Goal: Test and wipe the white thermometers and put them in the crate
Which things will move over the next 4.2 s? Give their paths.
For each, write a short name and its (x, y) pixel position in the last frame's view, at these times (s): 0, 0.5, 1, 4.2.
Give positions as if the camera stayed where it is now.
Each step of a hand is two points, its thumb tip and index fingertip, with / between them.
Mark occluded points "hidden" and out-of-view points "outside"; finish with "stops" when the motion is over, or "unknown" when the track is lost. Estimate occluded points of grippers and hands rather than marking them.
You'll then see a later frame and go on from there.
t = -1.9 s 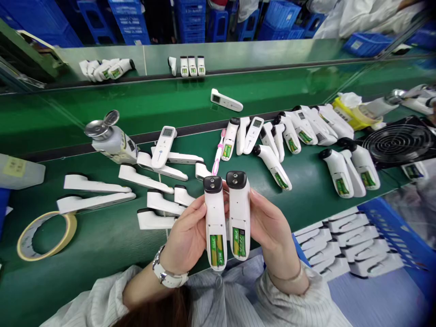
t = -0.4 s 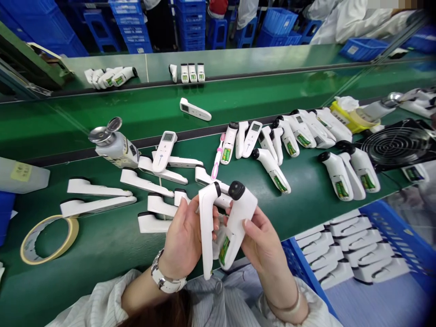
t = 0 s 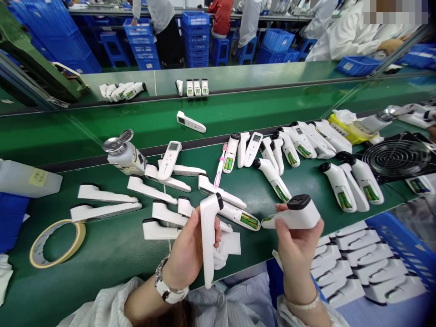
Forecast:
white infrared thermometer: (208, 238) (210, 244) (209, 253) (181, 230)
white infrared thermometer: (292, 216) (238, 190) (254, 197) (228, 221)
left hand: (199, 208)/(215, 218) (203, 214)/(216, 220) (215, 226)/(224, 228) (193, 243)/(195, 206)
right hand: (276, 214)/(298, 206) (223, 201)/(249, 172) (239, 207)/(246, 185) (226, 243)/(219, 224)

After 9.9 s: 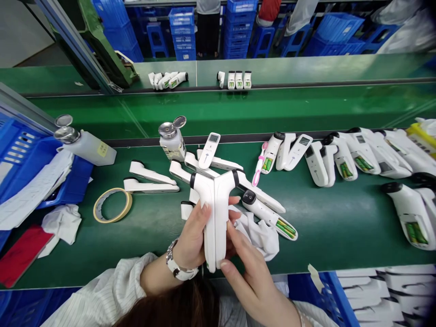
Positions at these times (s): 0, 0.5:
white infrared thermometer: (222, 216) (229, 224)
left hand: (209, 200)/(232, 198) (231, 223)/(235, 206)
right hand: (228, 260)/(228, 224) (266, 239)/(257, 227)

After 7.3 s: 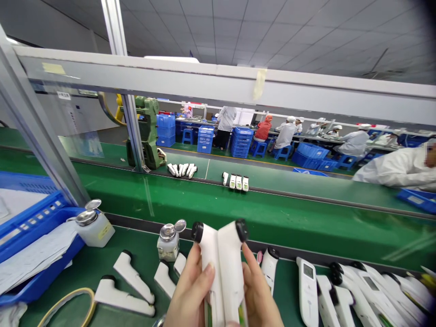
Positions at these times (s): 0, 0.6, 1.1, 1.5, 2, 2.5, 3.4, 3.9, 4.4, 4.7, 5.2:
white infrared thermometer: (211, 272) (213, 275) (206, 264) (209, 268) (204, 271) (178, 263) (170, 265) (177, 260) (182, 269) (183, 259) (190, 263)
white infrared thermometer: hidden (233, 265) (235, 264) (251, 260) (238, 269) (204, 291) outside (189, 325) (196, 326) (195, 321) (209, 318)
pink and white toothbrush: (260, 258) (260, 258) (260, 258) (260, 258) (260, 258) (260, 258) (238, 297) (248, 261) outside (241, 266) (248, 318)
left hand: (212, 261)/(207, 240) (211, 248)/(212, 228) (203, 241)/(205, 225) (206, 244)/(218, 242) (208, 248)/(205, 235) (193, 243)/(185, 224) (188, 264)/(186, 234) (195, 267)/(187, 234) (203, 266)/(191, 237) (202, 254)/(192, 231) (209, 268)/(199, 236)

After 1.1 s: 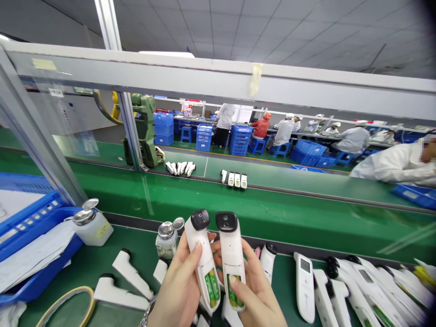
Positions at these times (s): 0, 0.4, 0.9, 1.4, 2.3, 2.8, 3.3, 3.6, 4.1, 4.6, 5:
white infrared thermometer: (204, 261) (206, 265) (201, 267) (176, 260) (167, 262) (174, 257) (179, 266) (180, 257) (187, 260) (186, 299) (196, 319)
white infrared thermometer: (232, 260) (249, 256) (235, 265) (201, 287) (178, 325) (186, 320) (193, 322) (191, 317) (205, 313) (234, 312) outside
pink and white toothbrush: (258, 253) (258, 253) (258, 253) (258, 253) (233, 292) (243, 257) outside (239, 262) (244, 312) hidden hidden
left hand: (200, 239)/(202, 222) (203, 241)/(215, 239) (206, 244)/(203, 232) (190, 240)/(183, 222) (185, 261)/(183, 232) (192, 263)/(185, 232) (199, 263)/(188, 235) (198, 251)/(189, 229) (206, 264)/(196, 233) (183, 250)/(210, 243) (185, 249)/(216, 243)
right hand: (238, 271)/(238, 241) (252, 265)/(245, 249) (233, 278)/(229, 246) (246, 260)/(240, 250) outside/(237, 292) outside/(221, 312) (263, 318)/(230, 289) (251, 260)/(240, 246) outside/(191, 285) outside/(216, 284) outside/(211, 292)

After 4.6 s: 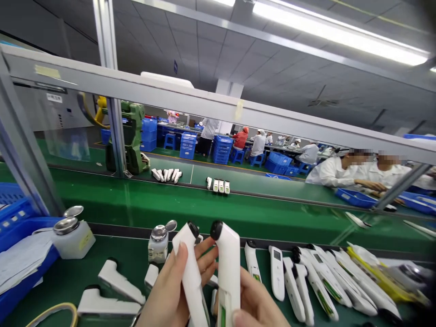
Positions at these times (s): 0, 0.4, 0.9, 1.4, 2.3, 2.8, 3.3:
white infrared thermometer: (191, 275) (200, 289) (196, 275) (195, 271) (184, 262) (181, 283) (205, 269)
white infrared thermometer: (229, 275) (221, 290) (215, 292) (213, 278) (220, 262) (225, 270) (225, 259)
left hand: (188, 237)/(206, 234) (188, 237)/(211, 232) (210, 248)/(202, 238) (203, 241)/(198, 235) (177, 227)/(195, 233) (172, 232)/(198, 225) (178, 229)/(190, 215)
right hand: (234, 311)/(214, 262) (229, 306)/(210, 267) (208, 316)/(201, 267) (214, 306)/(207, 262) (220, 267)/(211, 251) (234, 261)/(211, 255) (225, 270)/(227, 238)

